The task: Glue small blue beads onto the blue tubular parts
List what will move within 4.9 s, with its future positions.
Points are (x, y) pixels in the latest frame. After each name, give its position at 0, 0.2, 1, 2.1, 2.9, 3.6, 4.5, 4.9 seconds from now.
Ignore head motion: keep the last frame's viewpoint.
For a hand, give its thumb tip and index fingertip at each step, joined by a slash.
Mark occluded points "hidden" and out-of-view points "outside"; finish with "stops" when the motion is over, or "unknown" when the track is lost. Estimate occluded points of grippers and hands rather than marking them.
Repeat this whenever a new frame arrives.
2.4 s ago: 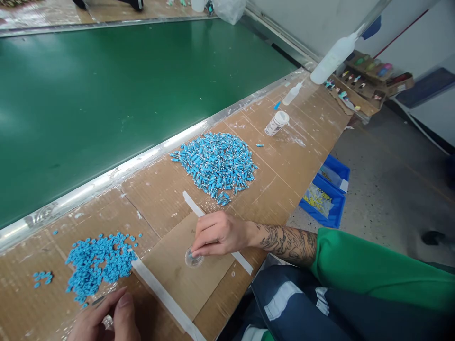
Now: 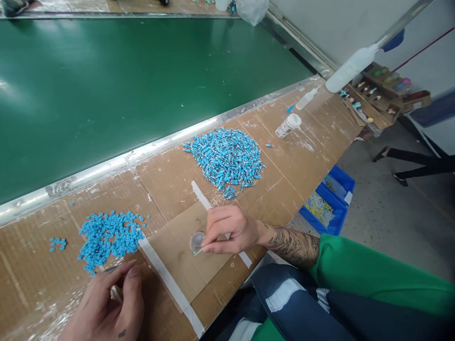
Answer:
thin wooden toothpick: (200, 250) (200, 250) (201, 235) (202, 240) (200, 241) (160, 267) (194, 245) (203, 238)
small blue bead: hidden hidden hidden hidden (116, 267) (149, 271) stops
right hand: (204, 252)/(206, 248) (207, 254)/(207, 250) (201, 240)/(206, 236) (206, 241)/(209, 238) (202, 241)/(208, 238) (165, 272)/(168, 265) (195, 248)/(202, 244) (210, 184)/(211, 183)

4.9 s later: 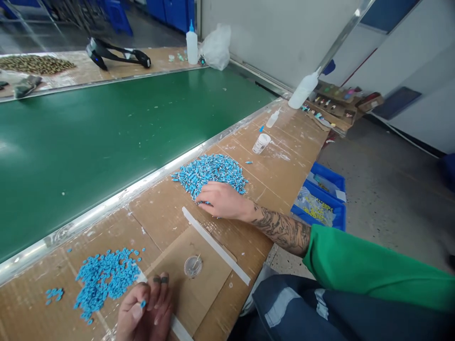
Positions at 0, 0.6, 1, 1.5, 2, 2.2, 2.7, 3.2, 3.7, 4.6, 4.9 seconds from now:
blue tubular part: hidden (193, 207) (152, 286) (141, 303) (146, 302) (146, 304) (138, 299) outside stops
left hand: (144, 303)/(142, 307) (142, 301)/(145, 305) (144, 304)/(149, 304) (144, 305)/(152, 297) (143, 303)/(153, 295) (141, 308)/(152, 299) (137, 299)/(144, 289) outside outside (83, 321)/(84, 330) (73, 330)/(78, 333)
right hand: (197, 207)/(198, 207) (193, 212)/(188, 211) (155, 287)/(149, 279) (144, 307)/(135, 300) (148, 309)/(136, 308) (146, 311)/(135, 310) (137, 306)/(129, 304) outside (147, 340)/outside (195, 240)/(193, 244) (195, 240)/(193, 243)

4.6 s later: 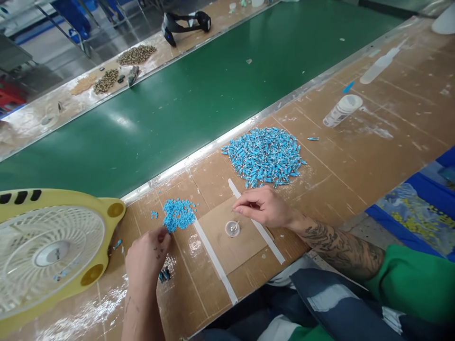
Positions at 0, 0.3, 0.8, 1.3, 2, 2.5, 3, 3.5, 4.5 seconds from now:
thin wooden toothpick: (235, 226) (235, 226) (235, 226) (235, 226) (233, 227) (231, 234) (220, 230) (202, 224) (230, 229)
small blue bead: hidden hidden hidden (179, 233) (185, 229) (190, 230) (189, 230) (198, 229) (198, 231)
left hand: (166, 235)/(167, 240) (162, 238)/(164, 241) (160, 240)/(164, 242) (175, 238)/(178, 239) (181, 234)/(189, 230) (185, 234)/(191, 232) (189, 232)/(191, 232) (198, 231)/(200, 231) (197, 233)/(200, 234)
right hand: (236, 209)/(234, 212) (236, 209)/(235, 212) (233, 214)/(232, 214) (231, 229)/(228, 220) (233, 226)/(235, 226) (230, 230)/(230, 232) (229, 233)/(238, 229) (204, 219)/(212, 220) (221, 230)/(234, 225)

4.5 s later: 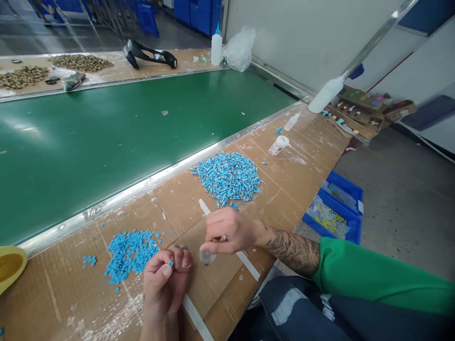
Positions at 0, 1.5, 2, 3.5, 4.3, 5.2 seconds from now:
blue tubular part: hidden (182, 259) (176, 258) outside hidden hidden
left hand: (170, 267)/(172, 268) (170, 264)/(170, 263) (172, 263)/(171, 261) outside (117, 286)/(119, 287) (127, 274)/(127, 280)
right hand: (201, 255)/(213, 247) (182, 271)/(174, 260) (175, 270)/(169, 259) outside (223, 239)/(221, 242) (221, 235)/(220, 238)

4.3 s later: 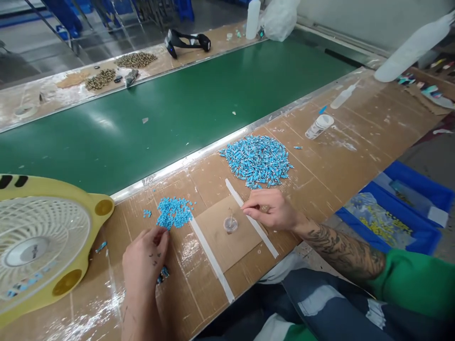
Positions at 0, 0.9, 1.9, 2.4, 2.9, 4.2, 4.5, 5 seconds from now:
left hand: (165, 233)/(166, 235) (171, 227)/(170, 231) (172, 231)/(165, 238) (208, 224)/(208, 228) (212, 228)/(213, 230) (214, 229)/(212, 233) (213, 228)/(212, 232) (209, 226)/(208, 226)
right hand: (245, 211)/(243, 213) (244, 208)/(243, 211) (233, 218)/(230, 213) (232, 230)/(235, 226) (228, 214)/(233, 213) (244, 181)/(246, 183) (239, 180)/(243, 180) (219, 211)/(217, 206)

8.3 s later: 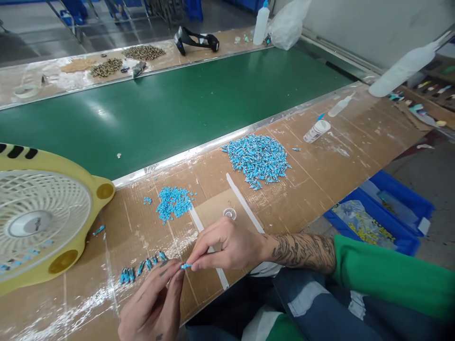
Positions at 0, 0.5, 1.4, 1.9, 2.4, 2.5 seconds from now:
small blue bead: (183, 267) (181, 266) (174, 266) (174, 263) stops
blue tubular part: (187, 266) (185, 264) (178, 264) (178, 263) stops
left hand: (180, 272)/(179, 272) (181, 270)/(178, 269) (176, 277)/(171, 268) (176, 275)/(169, 267) (173, 273)/(164, 269) (172, 274)/(164, 270)
right hand: (192, 272)/(187, 268) (189, 268)/(184, 263) (182, 268)/(177, 265) (182, 267)/(177, 262) (179, 266)/(174, 262) (178, 266)/(174, 262)

